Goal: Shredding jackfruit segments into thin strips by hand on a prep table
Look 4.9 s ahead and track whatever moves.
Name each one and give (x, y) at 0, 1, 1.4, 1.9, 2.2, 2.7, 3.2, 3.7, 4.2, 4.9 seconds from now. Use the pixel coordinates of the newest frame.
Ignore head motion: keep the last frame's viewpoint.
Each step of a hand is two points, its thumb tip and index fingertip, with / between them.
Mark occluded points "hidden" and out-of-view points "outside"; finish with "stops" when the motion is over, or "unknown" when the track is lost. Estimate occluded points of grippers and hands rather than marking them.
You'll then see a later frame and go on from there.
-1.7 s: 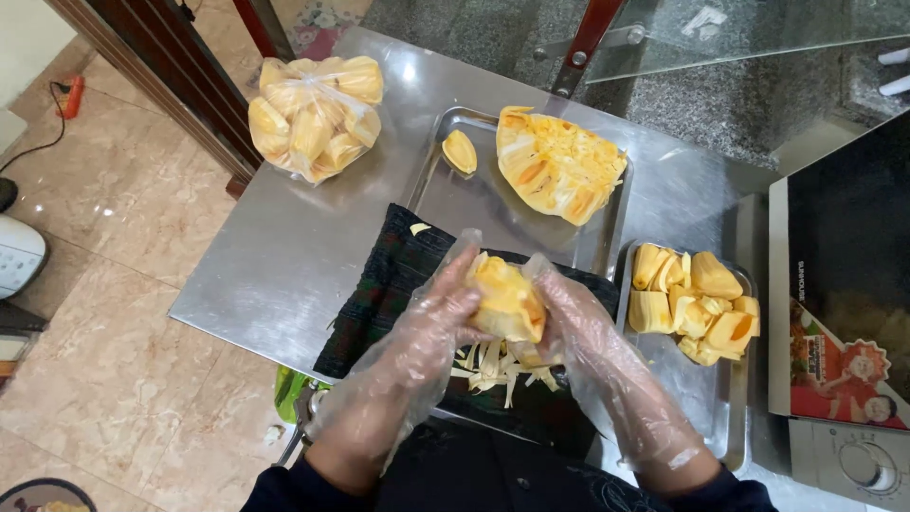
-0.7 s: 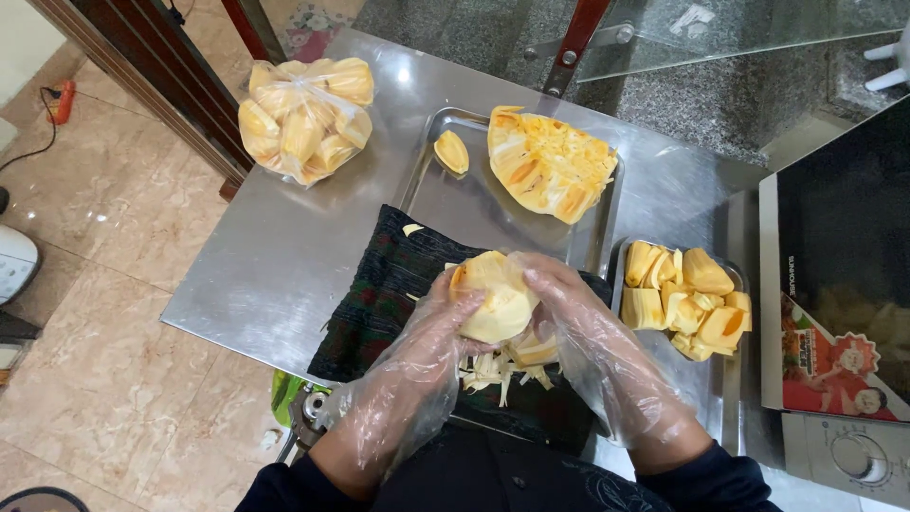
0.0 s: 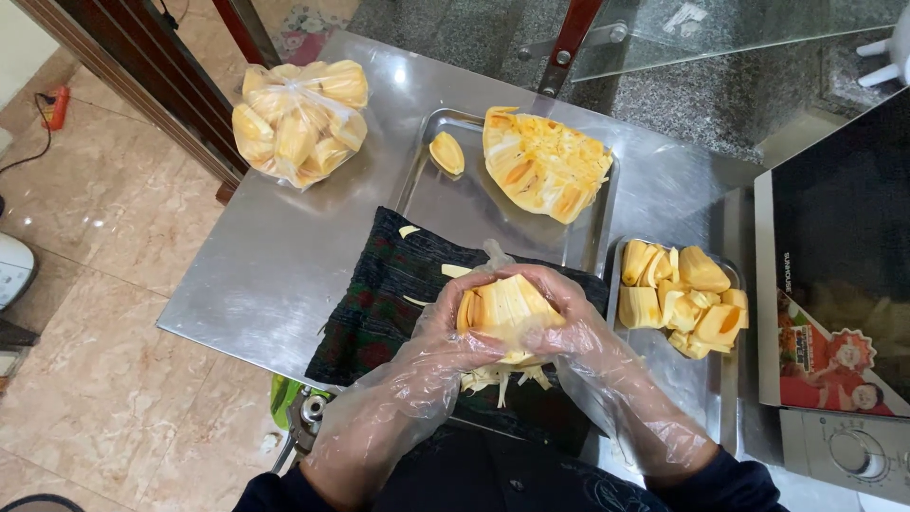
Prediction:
yellow jackfruit chunk: (506, 314) (497, 315) (496, 318) (507, 320) (508, 317) (517, 344) (510, 345) (481, 300) (487, 301) (496, 310)
left hand: (508, 370)/(491, 284) (495, 362)/(476, 293) (493, 365)/(482, 292) (498, 357)/(492, 272) (511, 370)/(479, 251) (537, 384)/(525, 302) (520, 396)/(512, 307) (461, 262)/(481, 276) (464, 272)/(473, 284) (495, 342)/(492, 280)
right hand: (527, 353)/(501, 270) (501, 351)/(477, 273) (510, 362)/(485, 271) (521, 356)/(503, 272) (521, 366)/(528, 253) (505, 373)/(505, 316) (508, 368)/(499, 305) (498, 371)/(511, 253) (501, 285)/(495, 248) (522, 312)/(504, 266)

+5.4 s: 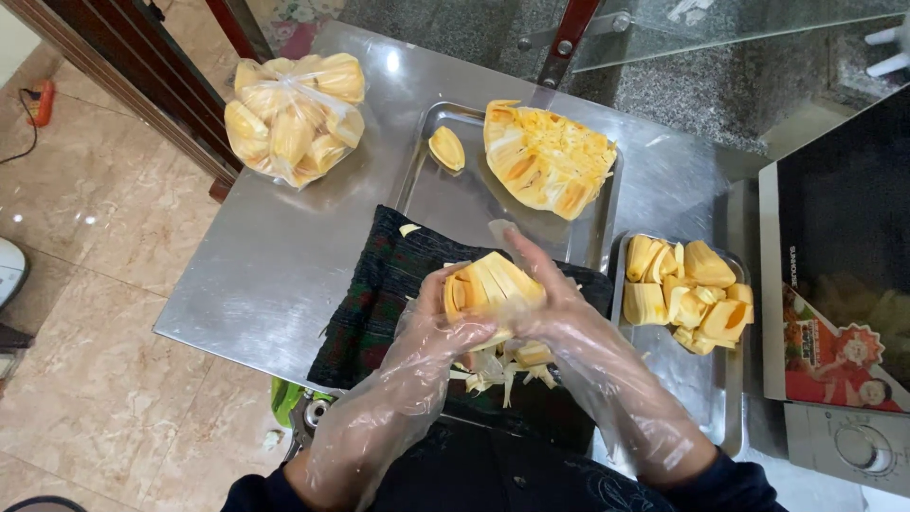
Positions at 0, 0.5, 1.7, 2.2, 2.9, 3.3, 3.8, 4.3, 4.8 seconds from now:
yellow jackfruit chunk: (492, 294) (495, 300) (492, 305) (485, 315) (502, 342) (502, 343) (501, 347) (467, 321) (427, 277)
jackfruit segment with pale fibres: hidden hidden hidden hidden hidden hidden hidden (535, 320) (596, 286)
left hand: (494, 334)/(464, 272) (498, 334)/(479, 275) (490, 366)/(472, 265) (497, 363)/(480, 281) (492, 388)/(496, 305) (499, 394)/(500, 309) (494, 396)/(496, 319) (494, 375)/(454, 286) (383, 273)/(413, 252)
right hand: (512, 327)/(512, 235) (520, 325)/(503, 260) (525, 346)/(511, 248) (542, 328)/(528, 221) (543, 350)/(500, 289) (548, 353)/(510, 297) (525, 363)/(502, 294) (528, 345)/(527, 295) (619, 287)/(585, 236)

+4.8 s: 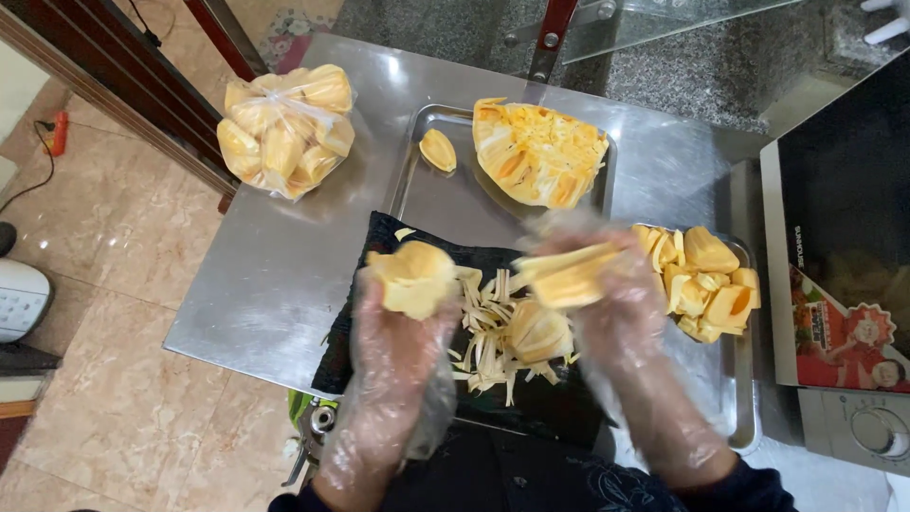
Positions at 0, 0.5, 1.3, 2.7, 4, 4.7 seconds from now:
yellow jackfruit chunk: (414, 277) (382, 275) (377, 269) (488, 272) (382, 253) (401, 254)
jackfruit segment with pale fibres: (572, 276) (478, 295) (470, 301) stops
small yellow jackfruit pod: hidden hidden hidden hidden (503, 210) (483, 196)
left hand: (368, 276)/(400, 253) (342, 280)/(360, 243) (332, 270)/(358, 234) (497, 295)/(467, 250) (352, 249)/(382, 226) (367, 243)/(394, 224)
right hand: (592, 276)/(560, 226) (480, 334)/(470, 275) (456, 334)/(445, 237) (518, 295)/(521, 267) (491, 231)/(498, 202) (482, 218)/(483, 189)

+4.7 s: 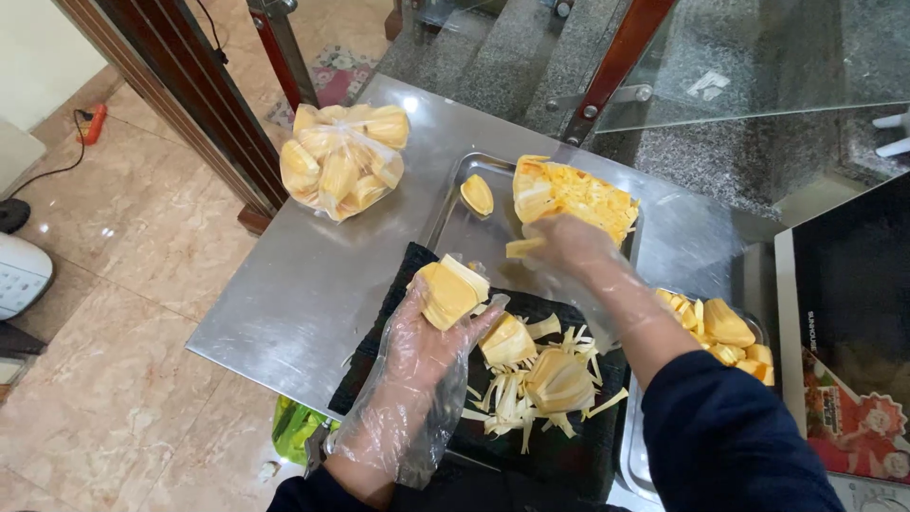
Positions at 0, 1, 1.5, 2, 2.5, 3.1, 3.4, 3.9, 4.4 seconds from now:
yellow jackfruit chunk: (451, 292) (467, 293) (503, 298) (514, 288) (508, 295) (517, 306) (519, 316) (511, 338) (506, 362)
small yellow jackfruit pod: (525, 247) (490, 235) stops
left hand: (422, 277)/(446, 262) (437, 274)/(459, 264) (496, 283)/(496, 260) (524, 322)/(482, 257) (534, 325)/(498, 264) (532, 333)/(490, 265) (545, 349)/(501, 284) (542, 369)/(497, 309) (532, 392)/(483, 334)
right hand: (524, 267)/(525, 241) (570, 217)/(567, 165) (542, 307)/(541, 296) (557, 314)/(560, 286) (548, 329)/(547, 304) (573, 332)/(551, 307) (555, 379)/(564, 295) (598, 373)/(596, 327) (588, 383)/(587, 340)

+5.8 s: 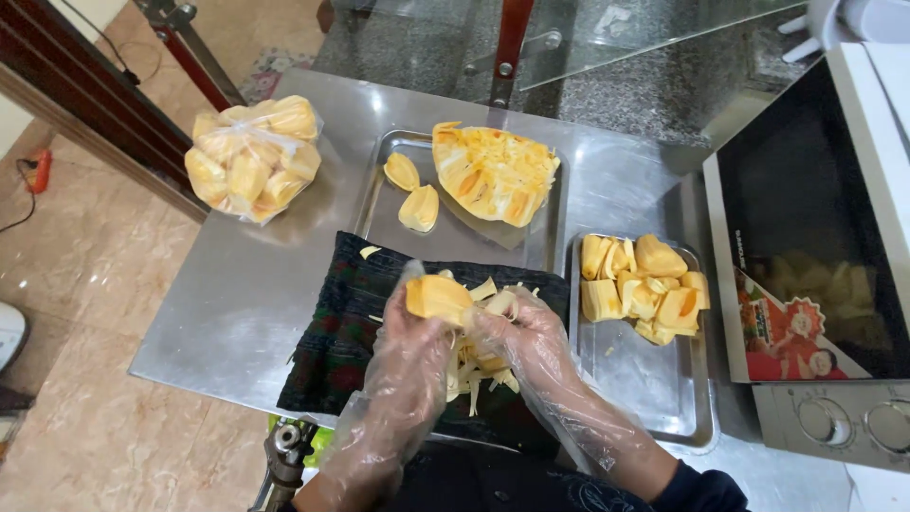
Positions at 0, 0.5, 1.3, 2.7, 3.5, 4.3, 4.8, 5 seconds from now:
yellow jackfruit chunk: (438, 299) (406, 269) (433, 288) (384, 287) (442, 287) (421, 275) (395, 282) (385, 289)
left hand: (441, 321)/(409, 273) (377, 267)/(416, 244) (404, 280)/(456, 261) (374, 232)/(393, 261) (389, 226)/(441, 213) (390, 256)/(439, 253) (355, 242)/(415, 231) (350, 248)/(402, 246)
right hand: (475, 315)/(481, 326) (442, 389)/(465, 297) (496, 316)/(528, 242) (484, 340)/(495, 346) (433, 329)/(441, 291) (415, 327)/(438, 276) (462, 320)/(469, 323) (465, 331)/(481, 350)

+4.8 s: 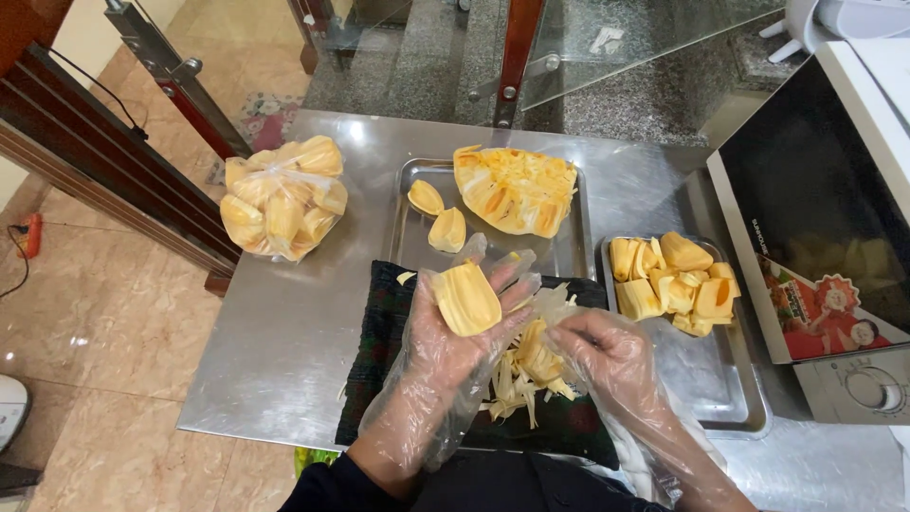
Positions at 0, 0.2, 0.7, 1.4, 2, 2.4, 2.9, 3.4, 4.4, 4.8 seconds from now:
yellow jackfruit chunk: (466, 299) (464, 306) (454, 323) (498, 314) (517, 310) (532, 316) (540, 312) (558, 312) stops
left hand: (426, 264)/(478, 248) (425, 270)/(475, 262) (419, 276)/(461, 287) (468, 278)/(509, 261) (501, 301)/(524, 291) (512, 315)/(530, 306) (542, 327)/(530, 282) (557, 341)/(545, 289) (537, 348)/(538, 296) (547, 343)/(547, 297)
right hand: (545, 327)/(553, 329) (549, 337)/(568, 354) (534, 352)/(524, 326) (504, 357)/(523, 300) (537, 337)/(555, 292) (537, 339)/(551, 289) (556, 344)/(553, 299) (559, 328)/(554, 285) (569, 329)/(556, 294) (565, 336)/(558, 300)

